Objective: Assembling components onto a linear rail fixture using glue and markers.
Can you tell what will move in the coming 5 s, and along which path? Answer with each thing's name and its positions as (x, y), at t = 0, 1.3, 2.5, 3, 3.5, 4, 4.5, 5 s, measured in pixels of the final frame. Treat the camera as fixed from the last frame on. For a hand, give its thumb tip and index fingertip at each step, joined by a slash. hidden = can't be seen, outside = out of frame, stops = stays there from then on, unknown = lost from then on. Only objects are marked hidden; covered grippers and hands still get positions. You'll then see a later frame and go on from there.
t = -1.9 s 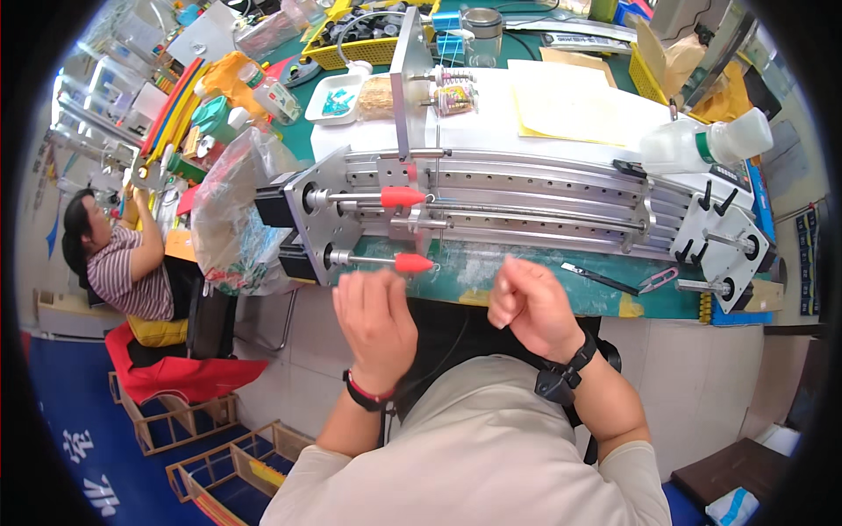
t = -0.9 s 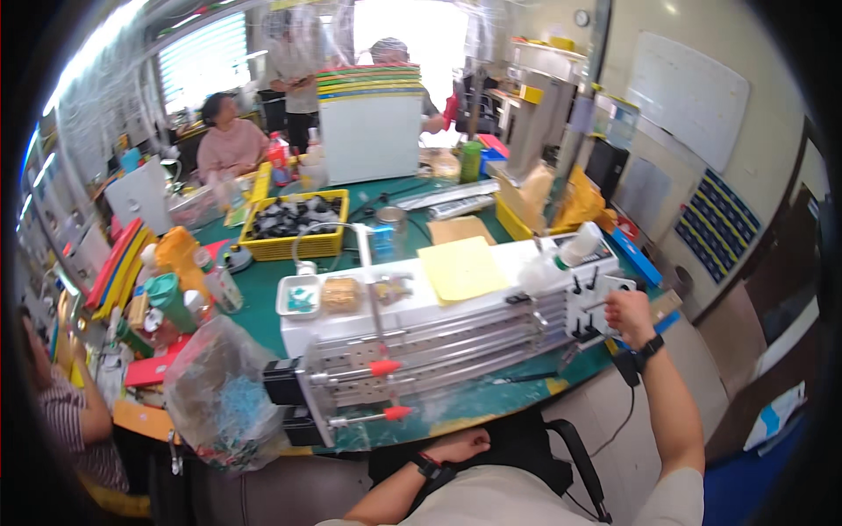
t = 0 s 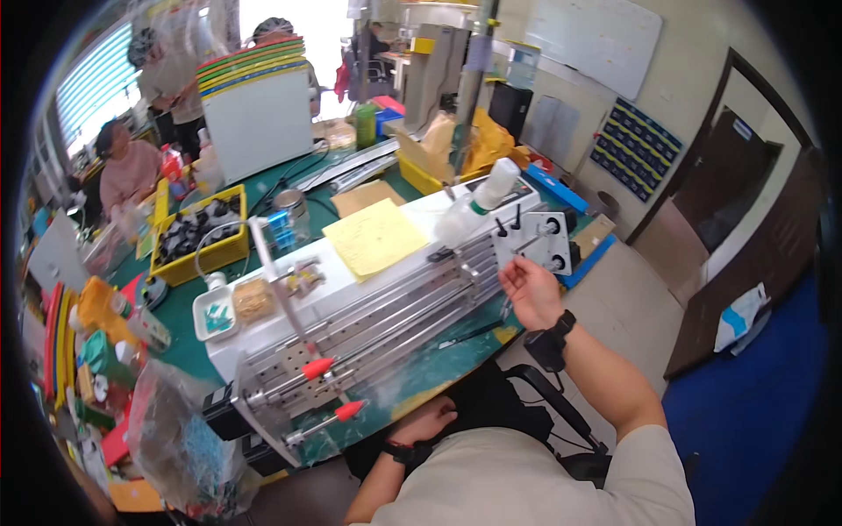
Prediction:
thin clear fishing line: (508, 264) (564, 359) (607, 256) (608, 252) (591, 287) (553, 351) (543, 331) (539, 308)
left hand: (456, 415)/(453, 408) (561, 362)/(564, 352) (550, 328)/(552, 283) (554, 326)/(557, 282) (578, 366)/(587, 352) (554, 356)/(550, 351) (544, 330)/(537, 331) (535, 305)/(531, 305)
right hand: (519, 257)/(516, 261) (567, 364)/(576, 360) (607, 261)/(610, 256) (608, 257)/(610, 255) (601, 447)/(602, 445) (554, 357)/(557, 353) (547, 333)/(547, 332) (543, 310)/(547, 311)

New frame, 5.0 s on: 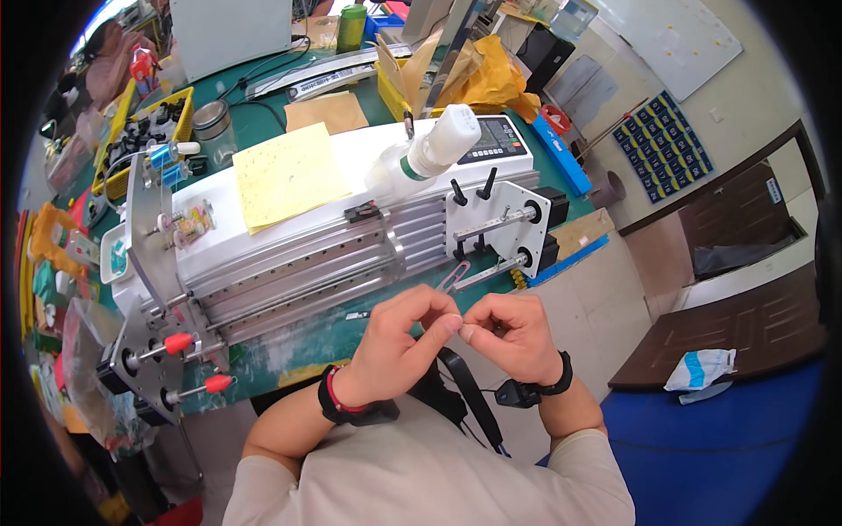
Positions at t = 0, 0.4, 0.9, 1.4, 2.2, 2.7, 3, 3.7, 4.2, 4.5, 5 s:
thin clear fishing line: (462, 323) (453, 323) (488, 265) (500, 216) (515, 273) (397, 321) (366, 307) (221, 332) (225, 348) (204, 307) (218, 353)
left hand: (455, 321)/(452, 316) (445, 323)/(442, 322) (455, 328)/(453, 313) (465, 316)/(466, 294) (500, 276)/(501, 249) (263, 458)/(277, 471) (260, 424)/(248, 427) (204, 338)/(182, 322) (222, 335)/(204, 322) (223, 329)/(196, 323) (221, 359)/(216, 357)
right hand: (466, 328)/(471, 330) (458, 324)/(461, 323) (525, 206)/(520, 216) (506, 209)/(506, 218) (526, 270)/(525, 285) (476, 251)/(472, 260) (466, 242)/(467, 249) (238, 329)/(240, 306) (252, 369)/(243, 366) (229, 305)/(215, 295) (251, 376)/(249, 368)

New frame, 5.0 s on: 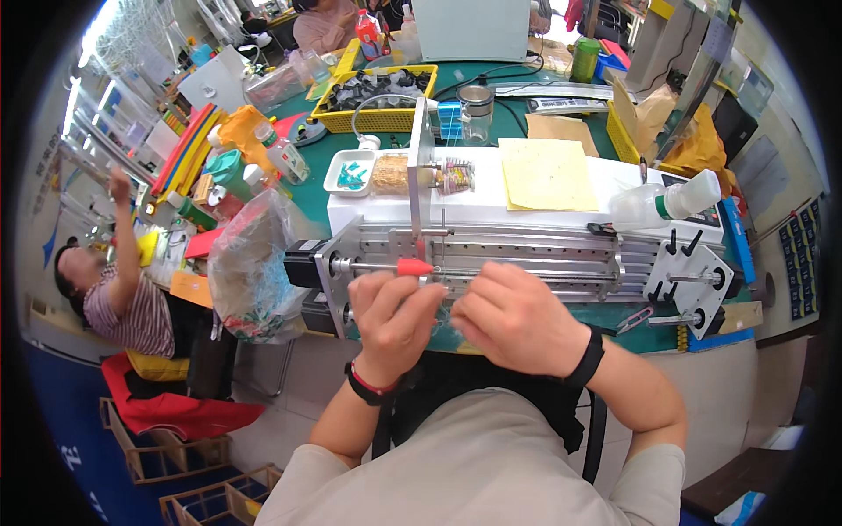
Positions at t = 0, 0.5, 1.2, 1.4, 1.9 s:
left hand: (436, 300)/(441, 295) (448, 341)/(437, 330) (329, 314)/(326, 309) (324, 313)/(320, 308) (318, 346)/(319, 321)
right hand: (467, 324)/(474, 315) (511, 389)/(516, 381) (540, 387)/(541, 389) (546, 390)/(546, 393) (544, 376)/(543, 379)

